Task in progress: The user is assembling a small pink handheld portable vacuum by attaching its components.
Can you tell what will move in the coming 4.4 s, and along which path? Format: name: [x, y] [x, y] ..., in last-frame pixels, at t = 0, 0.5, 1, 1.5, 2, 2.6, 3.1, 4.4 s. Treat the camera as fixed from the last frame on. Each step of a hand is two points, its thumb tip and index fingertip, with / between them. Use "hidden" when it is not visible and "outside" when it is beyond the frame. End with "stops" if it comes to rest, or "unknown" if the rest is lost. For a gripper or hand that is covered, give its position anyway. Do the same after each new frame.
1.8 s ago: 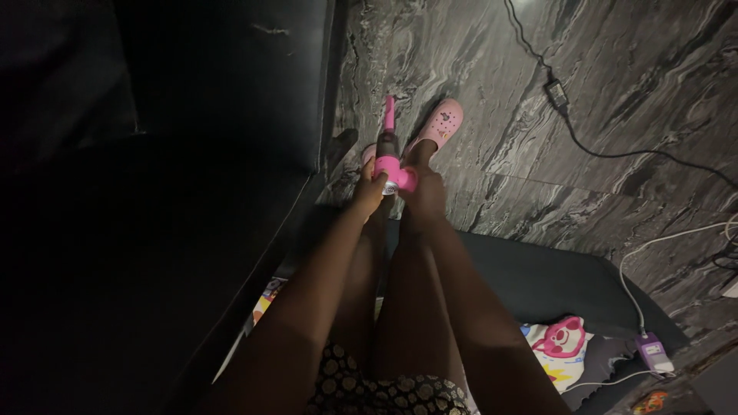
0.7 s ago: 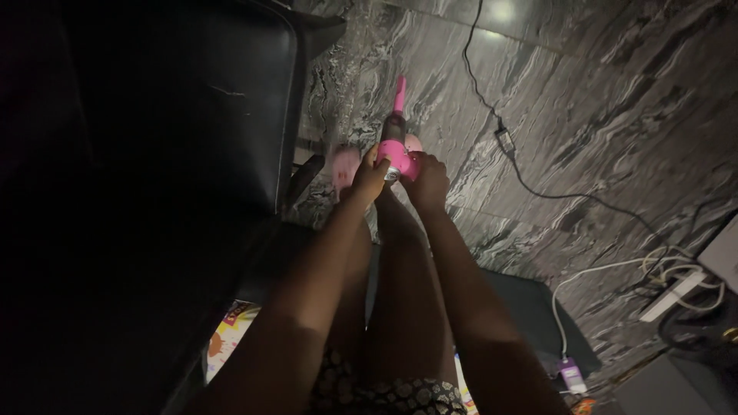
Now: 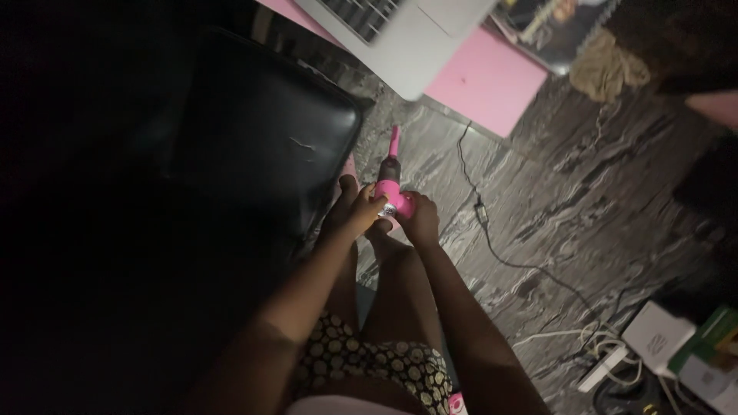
pink handheld vacuum with clear dust cup: [390, 187] [388, 164] [382, 154] [369, 170] [375, 212] [365, 223] [380, 235] [509, 229]
pink crevice nozzle: [394, 141] [383, 112] [372, 98] [342, 118] [341, 167] [336, 181] [367, 184] [553, 164]
left hand: [388, 197]/[377, 183] [390, 174]/[377, 162] [387, 161]/[377, 148] [370, 176]/[371, 174] [375, 229]/[334, 199] [370, 227]/[372, 219] [387, 245]/[376, 231] [509, 248]/[487, 207]
right hand: [395, 214]/[404, 194] [395, 193]/[403, 169] [392, 181]/[395, 157] [386, 196]/[385, 170] [401, 224]/[395, 201] [388, 245]/[381, 222] [395, 260]/[395, 241] [495, 274]/[518, 250]

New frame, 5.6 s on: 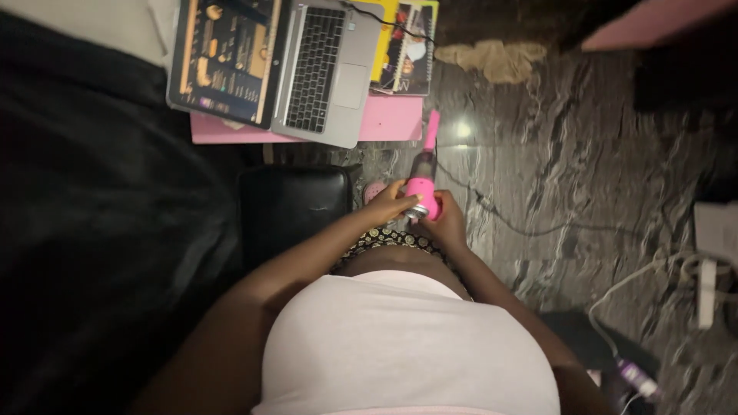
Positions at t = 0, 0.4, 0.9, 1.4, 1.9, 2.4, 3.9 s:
pink handheld vacuum with clear dust cup: [421, 188] [443, 184] [446, 164] [444, 166] [442, 166] [439, 172] [404, 185]
pink crevice nozzle: [431, 129] [454, 137] [448, 128] [446, 131] [441, 130] [432, 137] [384, 153]
left hand: [418, 196]/[405, 181] [441, 191]/[432, 186] [443, 174]/[440, 175] [440, 176]/[440, 178] [437, 177]/[433, 176] [438, 183]/[425, 183] [408, 199]/[400, 197]
right hand: [416, 216]/[432, 196] [441, 206]/[453, 189] [457, 182]/[459, 166] [451, 175]/[457, 167] [449, 174]/[454, 165] [445, 181]/[452, 173] [419, 200]/[413, 182]

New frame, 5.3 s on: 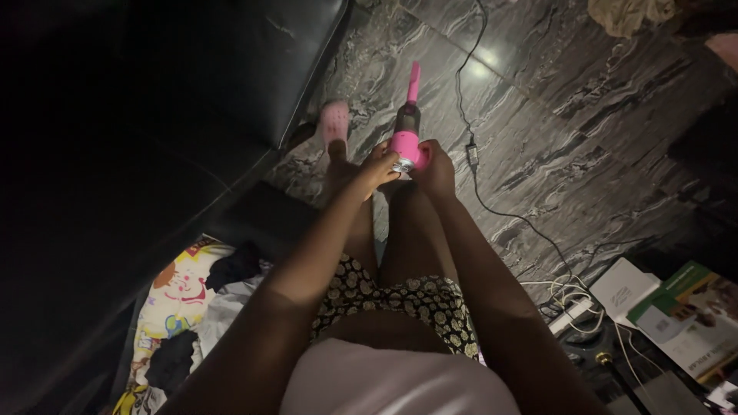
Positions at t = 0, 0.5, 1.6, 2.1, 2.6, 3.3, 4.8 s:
pink handheld vacuum with clear dust cup: [406, 138] [394, 158] [481, 192] [622, 218] [734, 283] outside [664, 241]
pink crevice nozzle: [414, 82] [395, 102] [495, 122] [550, 104] [724, 80] outside outside
left hand: [397, 154]/[396, 141] [385, 173]/[383, 161] [468, 210]/[458, 183] [548, 216]/[550, 174] [711, 195]/outside outside outside
right hand: [407, 166]/[421, 147] [400, 182]/[409, 165] [464, 229]/[485, 207] [587, 253]/[579, 222] [659, 316]/[654, 265] [693, 345]/[713, 290] [603, 297]/[677, 256]

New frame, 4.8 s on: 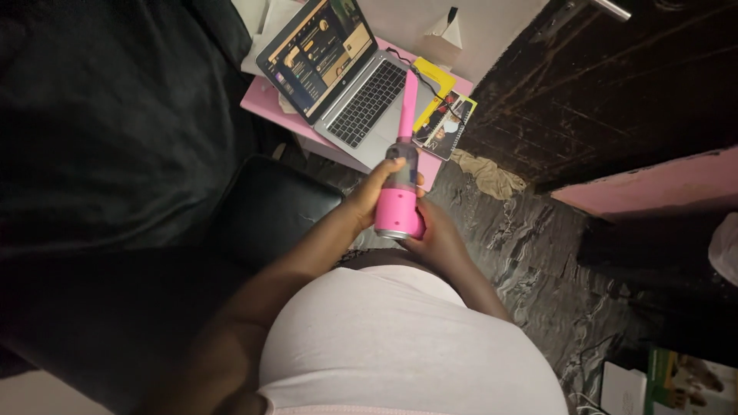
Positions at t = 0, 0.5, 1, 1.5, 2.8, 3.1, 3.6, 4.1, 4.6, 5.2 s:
pink handheld vacuum with clear dust cup: [398, 198] [398, 198] [384, 186] [388, 176] [436, 192] [442, 191] [446, 191] [452, 190] [477, 180] [480, 182]
pink crevice nozzle: [408, 104] [403, 94] [395, 76] [404, 59] [437, 78] [433, 82] [422, 101] [430, 95] [428, 83] [427, 88]
left hand: [399, 161]/[418, 155] [407, 184]/[408, 163] [389, 167]/[401, 142] [384, 135]/[406, 126] [420, 238]/[434, 170] [431, 235]/[440, 169] [437, 217]/[439, 173] [444, 202]/[445, 170] [454, 197]/[452, 158] [465, 196]/[462, 170]
right hand: [399, 237]/[405, 202] [423, 219]/[420, 197] [408, 220]/[412, 193] [408, 216]/[412, 186] [398, 212]/[404, 190] [410, 207]/[410, 196] [414, 223]/[415, 206] [419, 223]/[423, 198] [450, 212]/[438, 195] [452, 214]/[436, 208]

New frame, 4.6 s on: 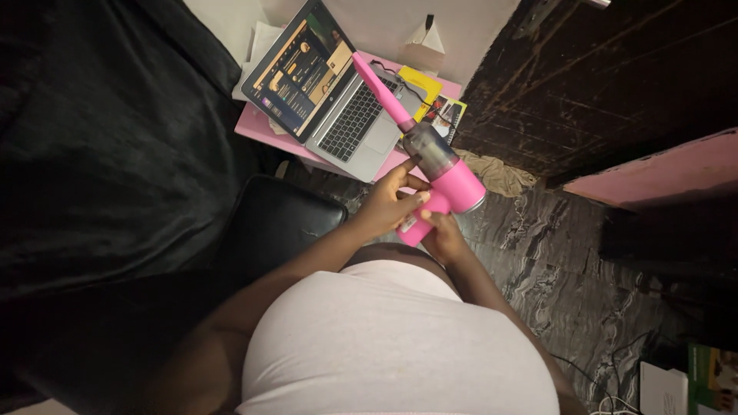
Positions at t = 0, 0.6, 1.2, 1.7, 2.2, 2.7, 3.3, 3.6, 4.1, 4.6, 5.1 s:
pink handheld vacuum with clear dust cup: [447, 175] [449, 177] [405, 203] [413, 230] [417, 247] [410, 249] [402, 227] [412, 232] [405, 226] [399, 227] [388, 218]
pink crevice nozzle: [382, 89] [382, 94] [393, 94] [473, 145] [497, 183] [490, 196] [450, 148] [472, 161] [447, 149] [437, 146] [418, 134]
left hand: [425, 196]/[420, 157] [432, 193]/[431, 167] [410, 205]/[423, 189] [425, 247]/[417, 213] [443, 255]/[433, 213] [432, 261]/[427, 229] [423, 225]/[421, 204] [436, 238]/[425, 205] [422, 220]/[425, 209] [417, 222]/[417, 204] [407, 211]/[406, 195]
right hand: [425, 211]/[412, 195] [426, 213]/[413, 210] [420, 239]/[412, 211] [465, 176]/[448, 158] [499, 176]/[483, 187] [497, 177]/[479, 204] [477, 174]/[455, 155] [483, 135]/[468, 158] [447, 121]/[441, 142] [435, 115]/[421, 129] [418, 116]/[399, 103]

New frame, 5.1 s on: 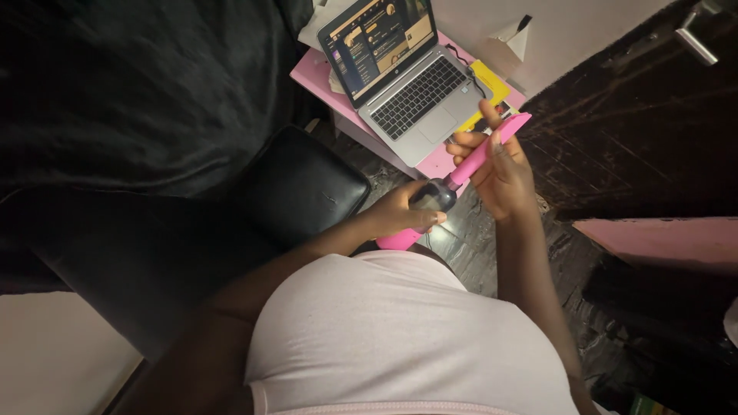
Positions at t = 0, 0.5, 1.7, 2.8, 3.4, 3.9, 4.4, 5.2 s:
pink crevice nozzle: [488, 149] [483, 139] [486, 156] [509, 170] [502, 180] [486, 198] [479, 200] [486, 207]
left hand: [440, 218]/[443, 200] [440, 212]/[437, 193] [433, 218]/[435, 199] [435, 217]/[437, 197] [434, 216]/[438, 195] [436, 221]/[439, 200] [433, 226]/[444, 204] [425, 249]/[436, 221]
right hand: [499, 133]/[483, 109] [470, 144]/[487, 111] [479, 163]/[490, 136] [529, 170]/[521, 148] [527, 181]/[513, 159] [469, 189]/[465, 178] [464, 191]/[454, 181] [453, 211]/[463, 188]

